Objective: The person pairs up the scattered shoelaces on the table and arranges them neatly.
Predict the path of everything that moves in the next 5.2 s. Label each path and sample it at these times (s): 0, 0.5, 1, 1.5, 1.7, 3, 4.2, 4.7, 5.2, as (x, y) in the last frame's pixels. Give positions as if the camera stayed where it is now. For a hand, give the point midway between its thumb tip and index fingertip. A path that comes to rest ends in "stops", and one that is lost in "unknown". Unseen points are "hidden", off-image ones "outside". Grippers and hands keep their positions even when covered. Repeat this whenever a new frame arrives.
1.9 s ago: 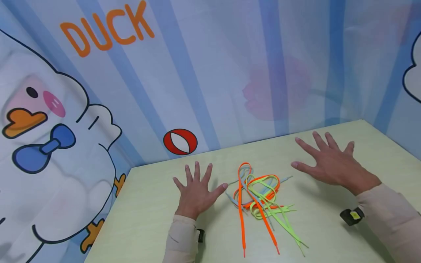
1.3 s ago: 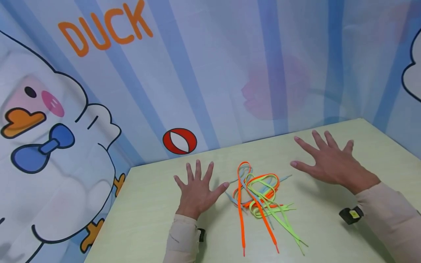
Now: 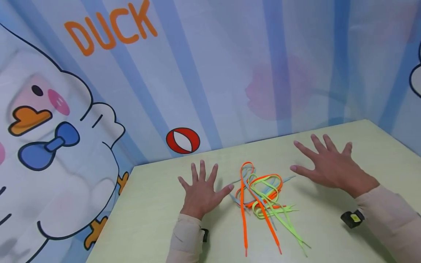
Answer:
orange shoelace: (243, 175) (243, 175) (243, 175) (243, 175) (243, 175) (243, 175) (251, 183) (251, 186) (251, 189)
orange shoelace: (279, 178) (279, 178) (279, 178) (279, 178) (279, 178) (279, 178) (276, 211) (280, 215) (287, 212)
bunch of green and blue shoelaces: (265, 197) (265, 197) (265, 197) (265, 197) (265, 197) (265, 197) (270, 208) (271, 214) (272, 217)

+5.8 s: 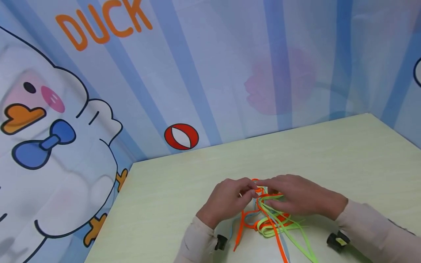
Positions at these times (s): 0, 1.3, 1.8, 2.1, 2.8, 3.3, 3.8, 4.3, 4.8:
orange shoelace: (257, 187) (261, 186) (258, 179) (261, 175) (262, 169) (265, 164) (265, 160) (265, 150) (270, 143)
left hand: (252, 187) (254, 182) (240, 173) (233, 169) (222, 166) (223, 164) (221, 162) (223, 157) (228, 153)
right hand: (256, 190) (253, 188) (260, 186) (262, 181) (269, 172) (275, 166) (274, 161) (274, 149) (278, 140)

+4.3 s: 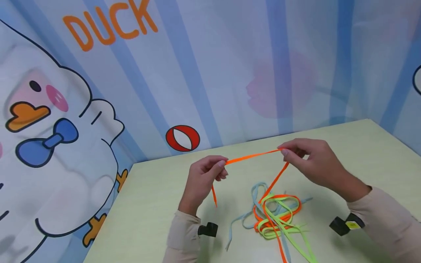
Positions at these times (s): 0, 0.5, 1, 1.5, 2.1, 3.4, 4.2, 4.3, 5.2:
orange shoelace: (266, 153) (272, 146) (272, 146) (272, 146) (273, 143) (261, 143) (260, 145) (260, 146) (260, 150)
left hand: (224, 159) (229, 155) (228, 156) (224, 156) (215, 155) (199, 155) (196, 155) stops
right hand: (275, 152) (279, 143) (280, 142) (282, 142) (291, 137) (304, 129) (311, 130) (311, 131) (312, 140)

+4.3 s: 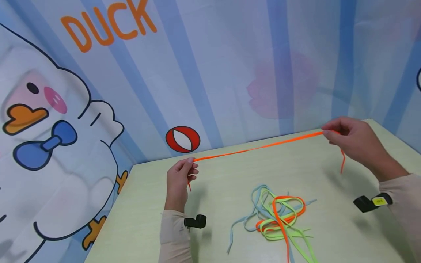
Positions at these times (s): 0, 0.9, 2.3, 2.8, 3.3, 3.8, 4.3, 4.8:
orange shoelace: (261, 147) (261, 152) (263, 165) stops
left hand: (195, 156) (193, 156) (195, 163) (196, 164) (195, 165) (194, 165) (192, 168) (191, 168)
right hand: (314, 132) (314, 141) (317, 151) (319, 152) stops

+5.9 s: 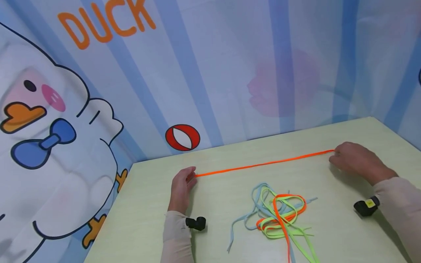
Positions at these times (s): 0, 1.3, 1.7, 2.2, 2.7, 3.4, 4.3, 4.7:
orange shoelace: (303, 199) (303, 199) (303, 199) (303, 199) (303, 199) (303, 199) (279, 201) (276, 200)
left hand: (194, 165) (189, 160) (181, 162) (188, 163) (199, 164) (213, 169) (225, 172) (228, 174)
right hand: (326, 159) (315, 154) (311, 155) (304, 157) (294, 162) (274, 183) (267, 201) (267, 200)

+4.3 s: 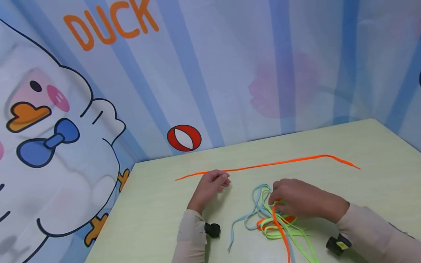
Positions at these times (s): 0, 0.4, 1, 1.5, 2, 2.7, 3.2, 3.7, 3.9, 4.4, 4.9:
orange shoelace: (280, 202) (277, 201) (276, 195) (277, 187) (270, 184) (271, 171) (273, 167) (275, 170) (276, 170) (277, 170) (280, 166)
left hand: (226, 173) (229, 174) (243, 177) (254, 180) (261, 186) (251, 177) (244, 172) (238, 171) (234, 171) (228, 172) (227, 170)
right hand: (267, 202) (268, 201) (261, 191) (261, 181) (262, 179) (269, 169) (275, 165) (278, 166) (279, 165) (281, 165) (285, 160)

